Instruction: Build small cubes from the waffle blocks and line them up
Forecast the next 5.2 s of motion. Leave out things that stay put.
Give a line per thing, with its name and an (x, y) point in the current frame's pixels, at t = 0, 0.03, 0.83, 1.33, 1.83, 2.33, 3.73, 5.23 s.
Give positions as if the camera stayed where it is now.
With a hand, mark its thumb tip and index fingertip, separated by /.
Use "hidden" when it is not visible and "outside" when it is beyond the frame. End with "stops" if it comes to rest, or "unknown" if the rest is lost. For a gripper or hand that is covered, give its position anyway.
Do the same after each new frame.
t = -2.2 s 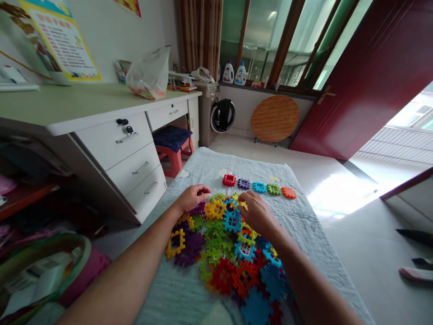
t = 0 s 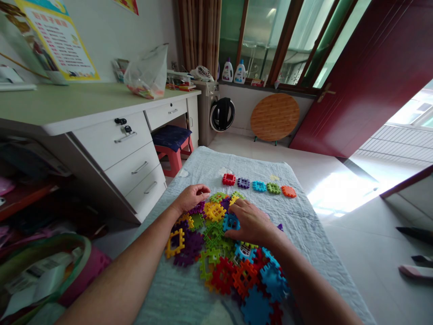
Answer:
light blue waffle block: (232, 223) (232, 223) (265, 185) (258, 185) stops
yellow window waffle block: (235, 200) (235, 200) (235, 200) (235, 200) (235, 200) (235, 200) (235, 200) (243, 206)
right hand: (227, 235)/(229, 216) (228, 235)/(229, 216) (264, 191)/(264, 181) (259, 192)/(257, 180) (258, 190)/(258, 179) (259, 191)/(259, 175) (254, 229)/(256, 230) (244, 214)/(237, 199)

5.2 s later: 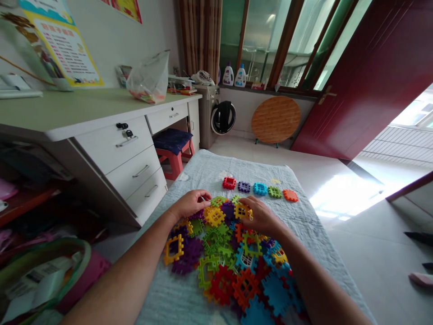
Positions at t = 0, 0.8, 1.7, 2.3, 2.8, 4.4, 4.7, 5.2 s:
yellow open-frame waffle block: (174, 248) (174, 248) (181, 247) (217, 214) (219, 214) (217, 182) stops
left hand: (211, 203)/(212, 202) (204, 206)/(206, 203) (177, 243)/(185, 237) (216, 208)/(216, 207) (222, 223)/(221, 205) (213, 188)/(218, 182) (212, 185)/(216, 180) unknown
right hand: (244, 219)/(237, 203) (254, 212)/(247, 198) (271, 216)/(267, 211) stops

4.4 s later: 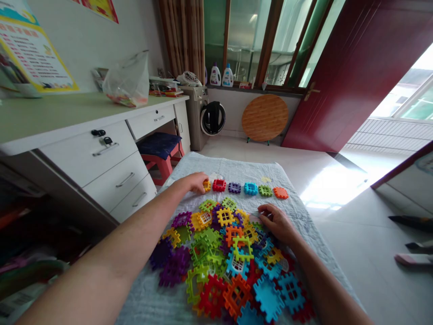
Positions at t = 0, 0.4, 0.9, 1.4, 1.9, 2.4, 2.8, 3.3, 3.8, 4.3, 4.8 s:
right hand: (262, 217)/(258, 212) (262, 217)/(258, 212) (263, 217)/(258, 212) (262, 217)/(258, 213) (262, 217)/(258, 213) (262, 217)/(258, 212) (262, 215)/(259, 212) (264, 211)/(261, 209) (264, 207)/(260, 206) (264, 210)/(261, 208) (265, 213)/(262, 212)

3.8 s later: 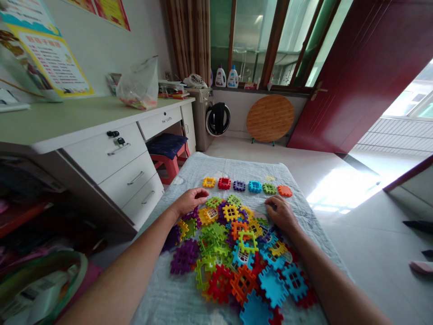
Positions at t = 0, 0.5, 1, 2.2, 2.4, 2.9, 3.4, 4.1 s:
green window waffle block: (214, 203) (214, 203) (214, 203) (214, 203) (214, 203) (214, 203) (214, 203) (225, 196)
left hand: (209, 200)/(209, 197) (205, 199)/(207, 197) (206, 202)/(207, 199) (206, 199)/(208, 197) (206, 199)/(208, 197) (200, 192)/(203, 190) stops
right hand: (269, 207)/(265, 205) (268, 209)/(265, 208) (270, 212)/(267, 211) (247, 206)/(227, 197) (247, 207)/(229, 201) (240, 202)/(235, 194) (238, 220)/(231, 206) (218, 202)/(223, 196)

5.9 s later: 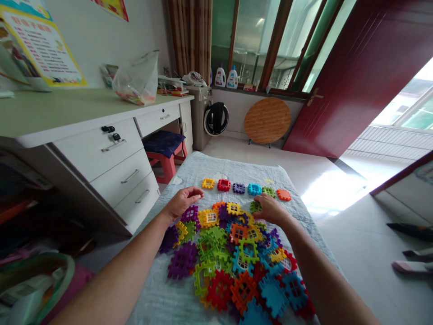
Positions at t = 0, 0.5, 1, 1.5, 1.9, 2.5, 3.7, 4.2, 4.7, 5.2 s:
green window waffle block: (256, 207) (255, 207) (262, 201) (268, 190) stops
right hand: (255, 215)/(254, 204) (254, 214)/(252, 202) (262, 207)/(258, 196) (270, 196)/(264, 186) (270, 199)/(262, 183) (269, 198)/(263, 186) (271, 195)/(268, 179) (266, 214)/(264, 212) (264, 214)/(261, 212) (234, 214)/(231, 200)

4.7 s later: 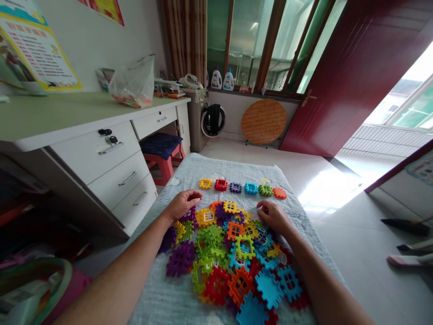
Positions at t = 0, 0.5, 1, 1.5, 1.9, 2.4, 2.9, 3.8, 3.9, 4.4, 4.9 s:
yellow window waffle block: (231, 207) (231, 206) (251, 207) (243, 215) (239, 208) (230, 215) (231, 216) (206, 181) stops
left hand: (202, 200)/(202, 197) (201, 199)/(202, 197) (201, 200)/(202, 197) (201, 200)/(202, 198) (202, 200)/(203, 198) (212, 206)/(217, 198) (228, 221)/(232, 212) (205, 189)/(209, 179) (205, 189)/(209, 179) unknown
right hand: (260, 212)/(258, 210) (231, 212)/(227, 199) (251, 215)/(246, 203) (243, 225)/(240, 212) (239, 215)/(234, 199) (230, 223)/(225, 205) (247, 208)/(243, 201) (245, 205)/(244, 201) stops

